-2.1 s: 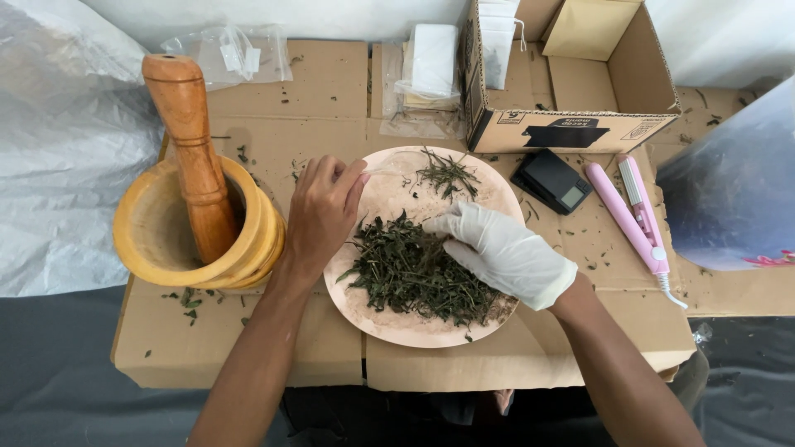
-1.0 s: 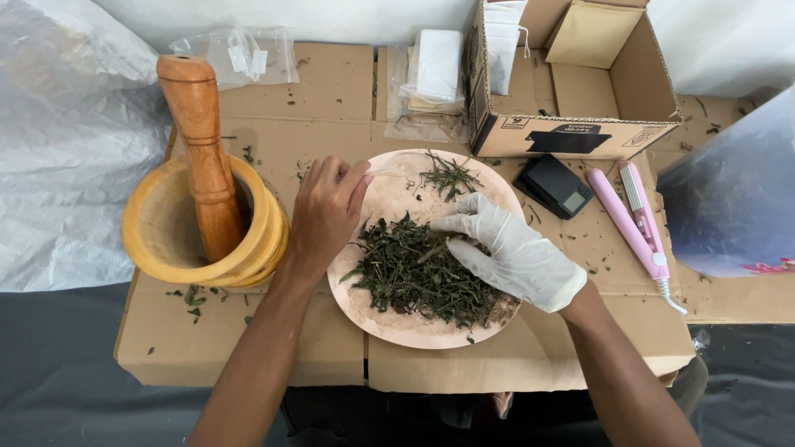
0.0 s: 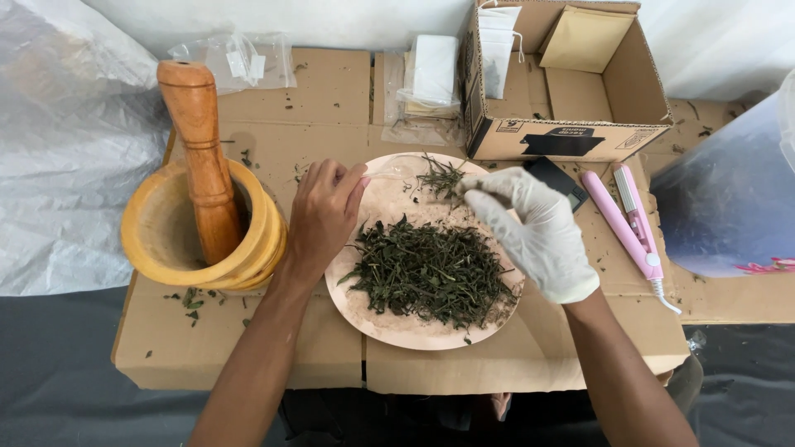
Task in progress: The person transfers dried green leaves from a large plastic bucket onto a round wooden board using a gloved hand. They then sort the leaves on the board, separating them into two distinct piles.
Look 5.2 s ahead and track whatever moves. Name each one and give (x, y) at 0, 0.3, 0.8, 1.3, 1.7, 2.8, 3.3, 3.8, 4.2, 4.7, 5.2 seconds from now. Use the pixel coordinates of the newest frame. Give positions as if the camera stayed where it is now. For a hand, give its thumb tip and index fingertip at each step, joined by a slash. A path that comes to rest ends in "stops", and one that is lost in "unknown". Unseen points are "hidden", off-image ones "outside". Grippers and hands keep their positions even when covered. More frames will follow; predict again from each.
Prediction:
left hand: (364, 179)/(366, 173) (365, 179)/(366, 173) (366, 178)/(365, 173) (367, 179)/(365, 173) (367, 180)/(366, 175) (370, 181)/(367, 175) (368, 179)/(367, 173) (362, 178)/(362, 171) (362, 180)/(365, 175) (377, 220)/(384, 223) (378, 220)/(392, 219)
right hand: (464, 196)/(457, 183) (478, 166)/(480, 156) (455, 172)/(453, 157) (456, 183)/(457, 161) (456, 187)/(455, 165) (432, 215)/(431, 205) (417, 288)/(427, 281) (431, 255)/(417, 243) (457, 187)/(456, 168) (500, 168)/(509, 145) (475, 221)/(467, 207)

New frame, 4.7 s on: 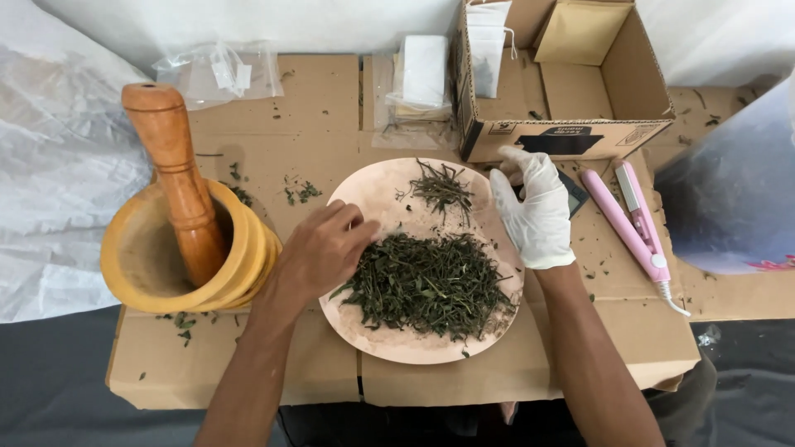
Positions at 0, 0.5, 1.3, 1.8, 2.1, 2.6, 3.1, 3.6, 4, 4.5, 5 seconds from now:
left hand: (368, 234)/(376, 236) (369, 235)/(383, 233) (355, 204)/(356, 200) stops
right hand: (493, 176)/(501, 152) (469, 232)/(460, 217) (468, 235)/(465, 229) (470, 187)/(463, 175) (438, 178)/(433, 166) (465, 237)/(454, 225) (484, 258)/(477, 249) (478, 210)/(473, 201) (474, 222)/(473, 210) (486, 276)/(478, 260) (489, 260)/(485, 251)

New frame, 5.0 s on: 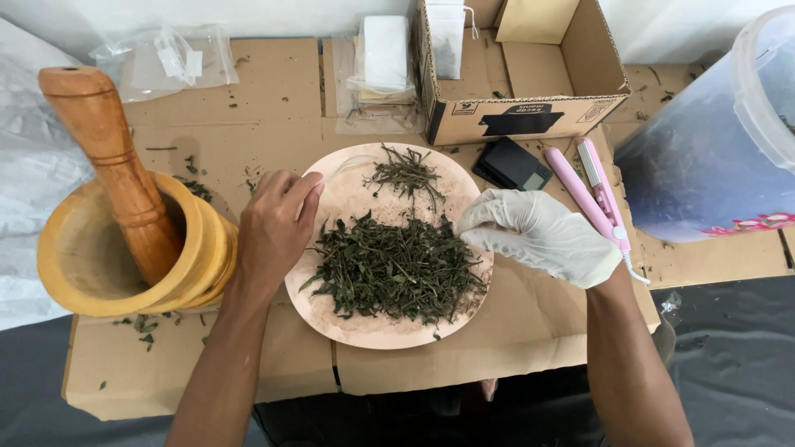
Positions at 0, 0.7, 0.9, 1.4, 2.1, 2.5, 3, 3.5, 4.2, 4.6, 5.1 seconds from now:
clear plastic spoon: (334, 170) (331, 168) (332, 170) (334, 166) (331, 167) (330, 167) (326, 167) (347, 182) (362, 189) (359, 186) (356, 181)
left hand: (317, 188)/(319, 185) (316, 187)/(317, 183) (317, 187)/(317, 183) (318, 186)/(319, 183) (316, 187)/(317, 181) (316, 187)/(316, 183) (312, 185)/(316, 180) (327, 194)/(337, 191) (334, 201)/(345, 200) (332, 199)/(342, 196) (331, 195)/(337, 198)
right hand: (456, 237)/(452, 228) (406, 153)/(402, 134) (444, 180)/(438, 165) (458, 224)/(459, 218) (436, 218)/(438, 207) (444, 223)/(440, 214) (404, 150)/(401, 140) (421, 221)/(407, 205) (431, 216)/(427, 205) (413, 213)/(410, 203) (419, 203)/(428, 209)

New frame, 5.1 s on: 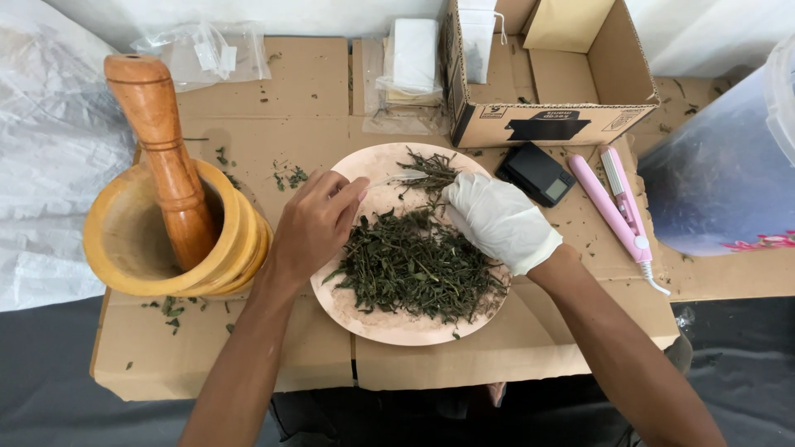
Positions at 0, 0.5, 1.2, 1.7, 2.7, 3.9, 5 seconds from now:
clear plastic spoon: (385, 180) (368, 171) (371, 175) (385, 198) (396, 201) (370, 177) (368, 170)
left hand: (360, 193)/(365, 196) (349, 186)/(355, 185) (353, 189)/(358, 188) (362, 204)/(365, 208) (377, 208)/(382, 211) (354, 187)/(358, 188) (349, 181)/(353, 180)
right hand: (444, 205)/(453, 211) (459, 183)/(459, 182) (437, 157)/(439, 142) (435, 231)/(424, 223) (476, 213)/(469, 201) (449, 215)/(444, 210) (458, 217)/(462, 208)

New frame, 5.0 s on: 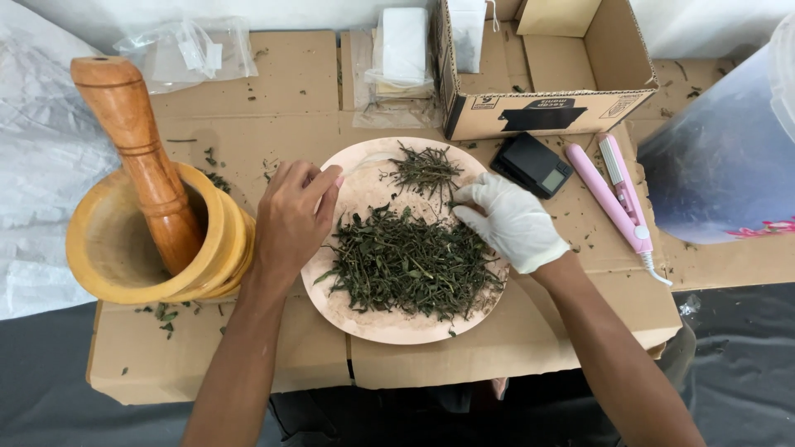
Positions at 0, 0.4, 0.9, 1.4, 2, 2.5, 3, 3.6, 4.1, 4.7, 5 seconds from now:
right hand: (451, 211)/(455, 201) (435, 228)/(432, 229) (420, 218)/(412, 201) (415, 216)/(405, 193) (440, 155)/(437, 132) (450, 211)/(447, 203) (467, 235)/(461, 223) (472, 222)/(470, 211) (446, 147)/(450, 139) (388, 248)/(392, 236) (385, 239)/(393, 233)

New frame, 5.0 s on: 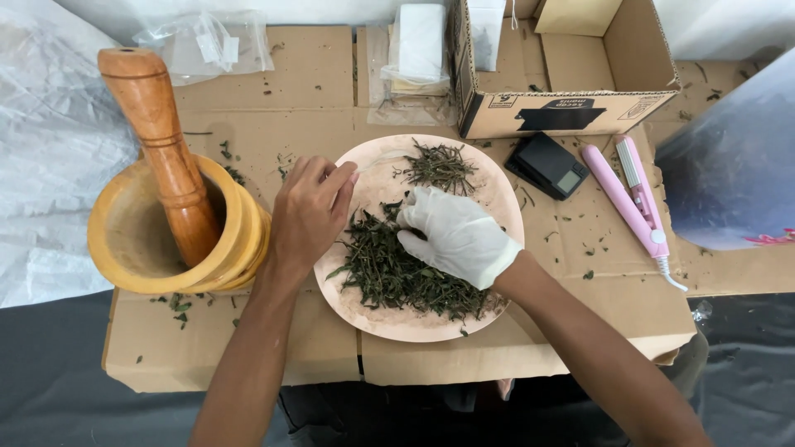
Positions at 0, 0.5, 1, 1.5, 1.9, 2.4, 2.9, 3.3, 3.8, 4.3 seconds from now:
right hand: (399, 237)/(407, 232) (421, 225)/(402, 190) (427, 237)/(403, 213) (444, 144)/(450, 124) (427, 205)/(425, 194) (439, 268)/(429, 254) (447, 243)/(433, 224) (448, 218)/(450, 213) (441, 241)/(438, 232) (481, 144)/(482, 132)

